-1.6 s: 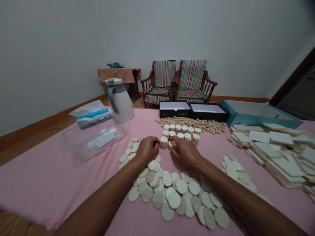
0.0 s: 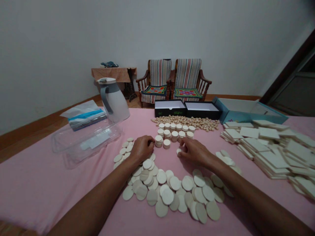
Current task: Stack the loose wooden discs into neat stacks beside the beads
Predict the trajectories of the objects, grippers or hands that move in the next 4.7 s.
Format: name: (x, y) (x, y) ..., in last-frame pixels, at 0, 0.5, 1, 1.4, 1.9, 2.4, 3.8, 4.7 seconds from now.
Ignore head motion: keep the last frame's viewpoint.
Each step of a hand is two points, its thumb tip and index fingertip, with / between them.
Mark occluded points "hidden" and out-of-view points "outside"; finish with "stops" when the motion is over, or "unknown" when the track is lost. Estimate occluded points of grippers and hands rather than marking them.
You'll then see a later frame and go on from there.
round wooden disc: (179, 152) (176, 145) (175, 146) (175, 146) (175, 146) hidden hidden hidden
round wooden disc: (175, 183) (175, 183) (175, 183) (173, 182) (177, 145) (175, 147) (175, 148) hidden
round wooden disc: hidden hidden hidden hidden (173, 183) (173, 183) (185, 164) (175, 148)
right hand: (182, 153)/(182, 147) (177, 148)/(177, 145) (178, 158)/(176, 156) (182, 191)/(170, 180) (178, 148)/(176, 143) (177, 150)/(175, 146) (191, 171)/(180, 161) (176, 151)/(173, 143)

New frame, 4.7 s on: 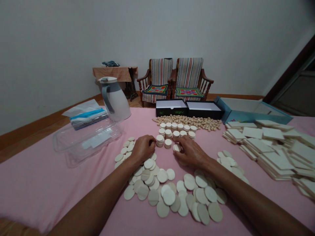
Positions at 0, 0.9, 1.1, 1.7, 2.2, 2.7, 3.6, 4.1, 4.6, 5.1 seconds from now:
round wooden disc: hidden hidden hidden (184, 160) (179, 144) (177, 144) stops
right hand: (177, 151)/(175, 142) (178, 149)/(174, 143) (179, 149)/(175, 143) (189, 164)/(184, 160) (179, 147)/(180, 143) (179, 146)/(181, 145) (183, 148)/(182, 143) (178, 150)/(175, 142) (179, 150)/(177, 144) (181, 155)/(179, 152)

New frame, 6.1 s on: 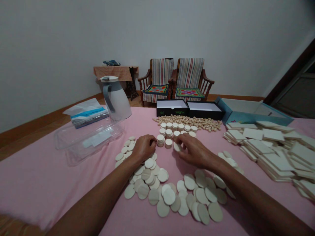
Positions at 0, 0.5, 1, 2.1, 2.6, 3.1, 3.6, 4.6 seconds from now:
round wooden disc: (172, 187) (172, 187) hidden (169, 140) stops
round wooden disc: (163, 175) (163, 175) (163, 175) (163, 175) (164, 176) (169, 165) (174, 148) (177, 143)
right hand: (180, 153)/(178, 148) (180, 146)/(180, 143) (167, 184)/(164, 173) (169, 143)/(172, 139) (172, 179)/(164, 170) (178, 169)/(169, 162) (178, 154)/(173, 148) (167, 180)/(162, 172)

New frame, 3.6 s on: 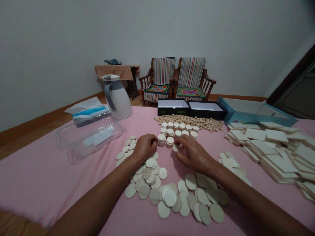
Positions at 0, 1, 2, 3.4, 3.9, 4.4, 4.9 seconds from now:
round wooden disc: (163, 173) (163, 173) (170, 139) stops
round wooden disc: (191, 182) (191, 182) (191, 182) (183, 164) (179, 141) stops
round wooden disc: hidden hidden (189, 178) (181, 167) (177, 158) stops
right hand: (179, 154)/(175, 148) (168, 180)/(163, 171) (172, 140)/(173, 138) (188, 167)/(179, 163) (182, 144)/(178, 141) (183, 160)/(180, 163) (183, 165)/(175, 159)

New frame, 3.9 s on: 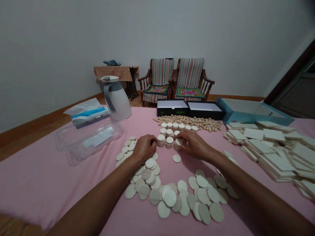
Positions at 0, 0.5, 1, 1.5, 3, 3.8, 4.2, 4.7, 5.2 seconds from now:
round wooden disc: (177, 158) (176, 158) (176, 160) (170, 139) stops
round wooden disc: (182, 186) (182, 186) (182, 186) (182, 186) (180, 166) (178, 140) stops
round wooden disc: hidden hidden hidden hidden hidden (200, 174) (200, 174) (200, 172) (192, 156)
right hand: (182, 144)/(177, 141) (183, 160)/(179, 163) (182, 165)/(175, 160) (169, 141)/(174, 137) (186, 171)/(179, 164) (183, 142)/(183, 140) (209, 176)/(196, 171) (205, 172)/(198, 170) (194, 158)/(193, 153)

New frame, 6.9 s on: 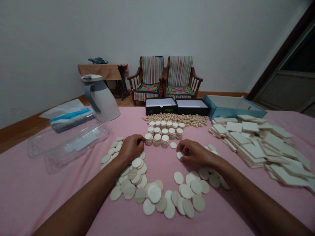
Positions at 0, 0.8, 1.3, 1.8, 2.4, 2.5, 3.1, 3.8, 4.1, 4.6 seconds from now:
round wooden disc: (180, 155) (172, 143) (171, 143) (173, 145) (173, 145) (173, 145) (173, 145) hidden hidden hidden
round wooden disc: (179, 178) (179, 178) (179, 178) (179, 178) (179, 178) (179, 178) (174, 162) (172, 145) stops
right hand: (184, 157)/(179, 152) (175, 147)/(170, 141) (174, 146)/(170, 141) (176, 148)/(174, 142) (181, 157)/(177, 155) (183, 173)/(177, 168) (181, 168)/(172, 162) (176, 146)/(173, 143) (176, 148)/(172, 141) (187, 143)/(185, 142)

